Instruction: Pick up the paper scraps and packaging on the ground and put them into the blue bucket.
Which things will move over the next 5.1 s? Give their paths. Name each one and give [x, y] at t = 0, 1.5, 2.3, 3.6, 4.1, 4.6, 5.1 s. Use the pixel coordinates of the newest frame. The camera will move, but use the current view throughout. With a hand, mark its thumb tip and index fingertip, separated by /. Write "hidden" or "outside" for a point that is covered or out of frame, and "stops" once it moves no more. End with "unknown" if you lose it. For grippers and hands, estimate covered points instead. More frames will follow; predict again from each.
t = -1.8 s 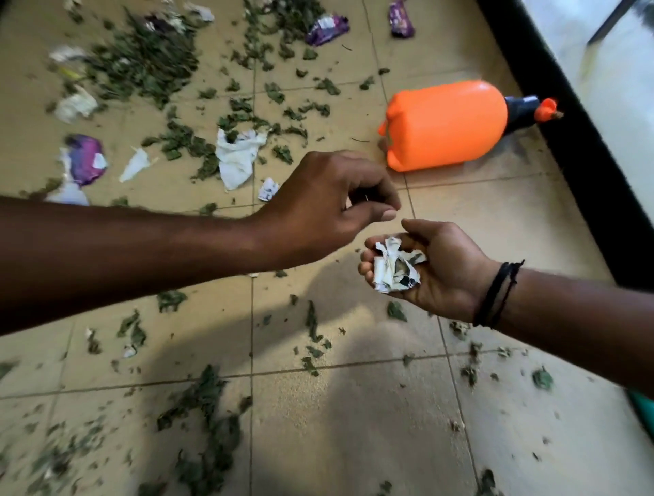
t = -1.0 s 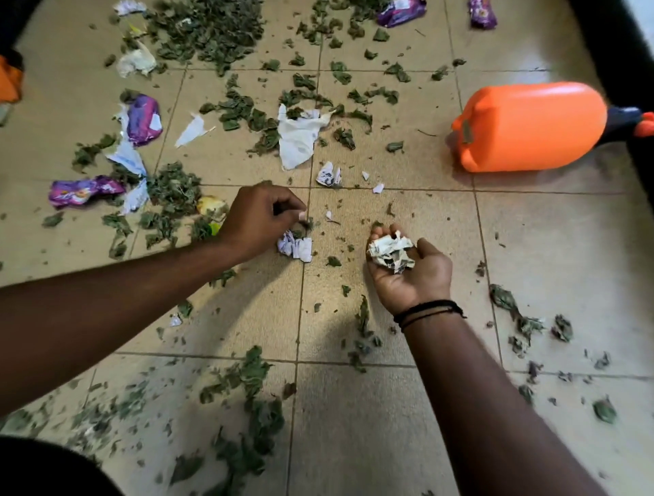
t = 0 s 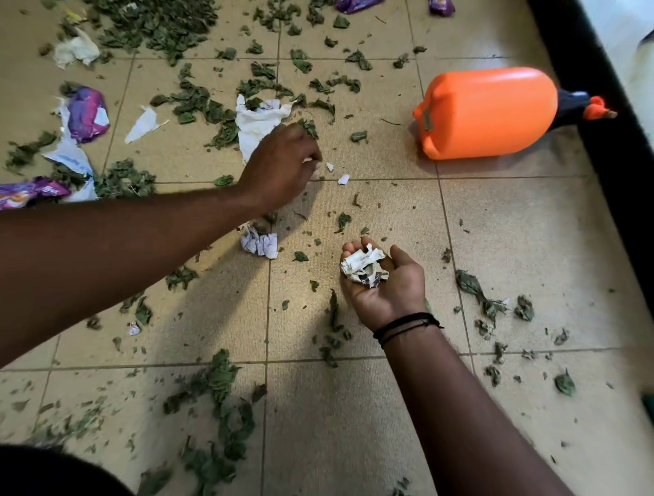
bunch of torn white paper scraps: [364, 265] [377, 264] [346, 254] [337, 265] [335, 258] [249, 288] [264, 285]
left hand: [317, 168]/[316, 166] [333, 161]/[333, 157] [234, 220]/[238, 210] [213, 218]/[213, 215] [120, 232]/[113, 229] [106, 287]/[96, 309] [140, 317]/[125, 323]
right hand: [385, 247]/[357, 239] [397, 243]/[368, 236] [362, 228]/[336, 225] [351, 240]/[325, 237] [349, 234]/[322, 230] [259, 258]/[230, 263] [271, 258]/[245, 261]

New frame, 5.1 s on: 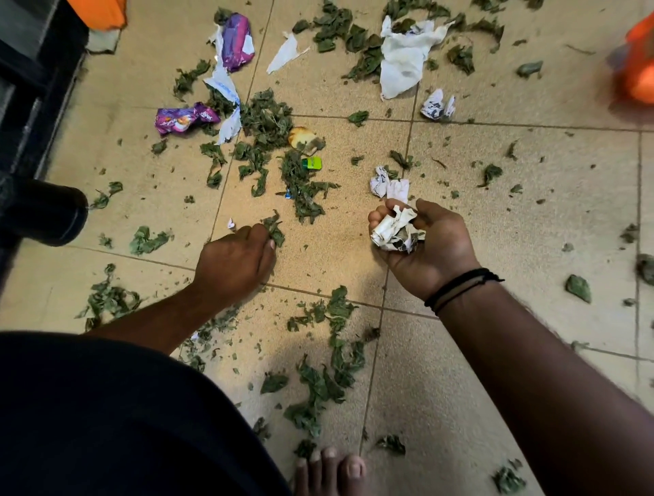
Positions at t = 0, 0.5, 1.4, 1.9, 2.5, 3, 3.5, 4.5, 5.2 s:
bunch of torn white paper scraps: [398, 229] [383, 230] [289, 250] [289, 249] [313, 245] [358, 234] [379, 250] [389, 225] [646, 200]
small white printed paper scrap: [231, 224] [231, 224] [231, 224] [231, 224] [231, 224] [231, 224] [249, 207] [307, 154] hidden
left hand: [272, 242]/[259, 244] [231, 215]/[230, 236] [198, 335]/[198, 328] [194, 337]/[192, 334] [182, 248]/[182, 255] [214, 224]/[218, 231] [228, 217]/[221, 218] [331, 159]/[319, 168] unknown
right hand: [409, 203]/[384, 200] [392, 203]/[362, 202] [264, 232]/[234, 244] [269, 230]/[238, 241] [301, 224]/[271, 233] [363, 211]/[334, 216] [391, 225]/[362, 228] [418, 194]/[395, 192] unknown

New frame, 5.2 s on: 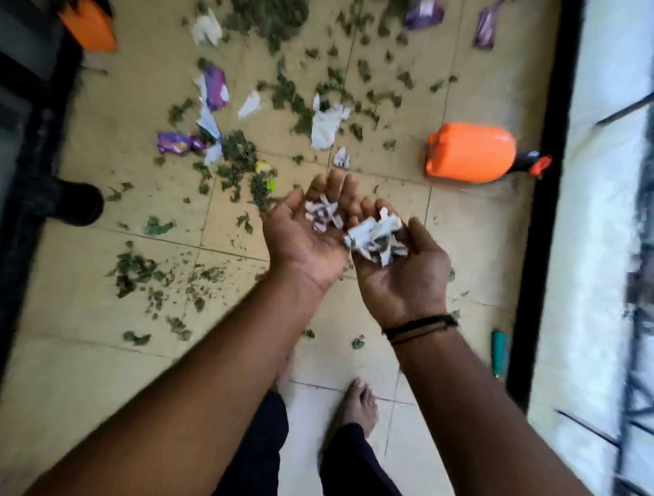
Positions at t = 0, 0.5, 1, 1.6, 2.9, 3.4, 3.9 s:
bunch of torn white paper scraps: [376, 236] hidden hidden hidden outside outside hidden

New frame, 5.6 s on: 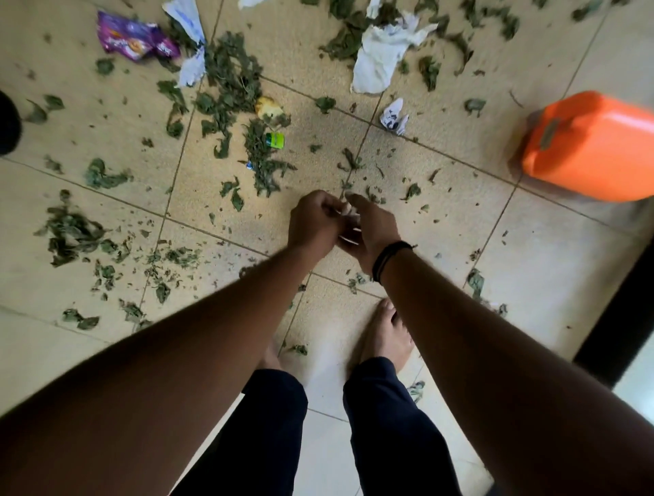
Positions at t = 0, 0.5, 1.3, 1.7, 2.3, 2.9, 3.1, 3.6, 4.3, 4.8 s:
small green wrapper: [276, 140] [276, 140] [276, 140] [276, 140] [288, 152] [302, 154] [301, 165] [320, 184] hidden hidden
left hand: [347, 216]/[342, 210] [382, 148]/[378, 126] [300, 185]/[312, 182] [258, 155]/[252, 145] [239, 164]/[233, 147] [252, 101]/[264, 97] [251, 98]/[255, 99] [190, 115]/[196, 91] unknown
right hand: [344, 207]/[340, 210] [408, 128]/[411, 135] [357, 202]/[350, 203] [292, 150]/[291, 143] [303, 150]/[298, 150] [308, 158]/[307, 160] [308, 169]/[307, 173] [325, 176]/[328, 194] unknown

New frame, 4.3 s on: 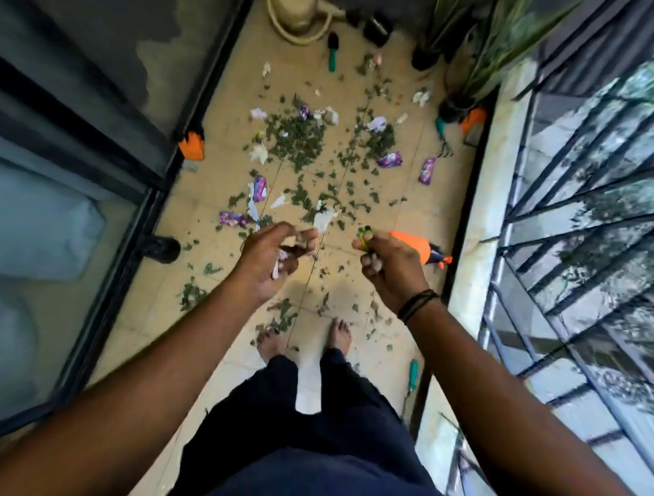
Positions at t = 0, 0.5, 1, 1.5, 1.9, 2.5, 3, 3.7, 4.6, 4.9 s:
crumpled white paper strip: [278, 264] [271, 287] [120, 416] outside outside outside outside outside hidden hidden
crumpled printed paper ball: [374, 262] [414, 258] [192, 351] outside outside outside outside outside hidden hidden
small green wrapper: [364, 235] [399, 235] [151, 350] outside outside outside outside outside hidden hidden
yellow-gold wrapper: [298, 241] [269, 258] [87, 395] outside outside outside outside hidden hidden hidden
left hand: [295, 232]/[301, 231] [248, 241]/[289, 233] [14, 429]/[64, 375] outside outside outside outside outside outside [110, 460]/[114, 456]
right hand: [371, 240]/[367, 237] [410, 235]/[394, 223] [162, 316]/[125, 344] outside outside outside outside outside [106, 483]/outside [131, 445]/[130, 453]

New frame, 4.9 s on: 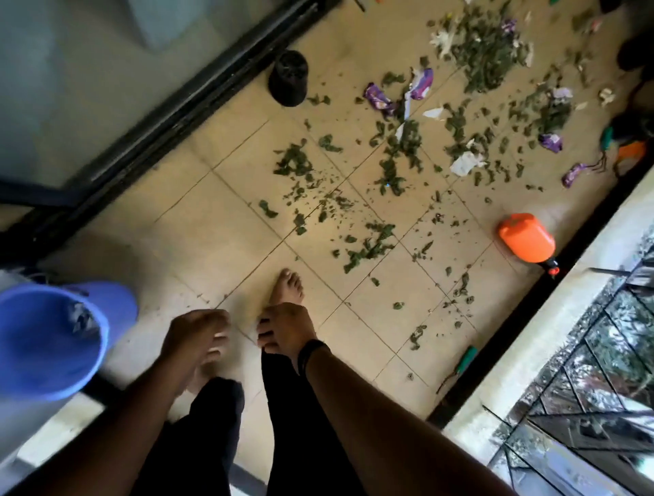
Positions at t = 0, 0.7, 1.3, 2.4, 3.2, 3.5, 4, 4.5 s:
tiny shiny blue wrapper: hidden hidden [387, 186] [395, 185] [404, 146] [408, 141] hidden hidden
left hand: [225, 316]/[229, 314] [370, 234]/[364, 224] [360, 197]/[361, 143] stops
right hand: [262, 310]/[261, 320] [388, 222]/[381, 221] [386, 201]/[384, 198] [394, 188]/[393, 189] [401, 149]/[406, 152] [408, 141]/[411, 129] [405, 109]/[404, 111] [422, 122]/[422, 120]

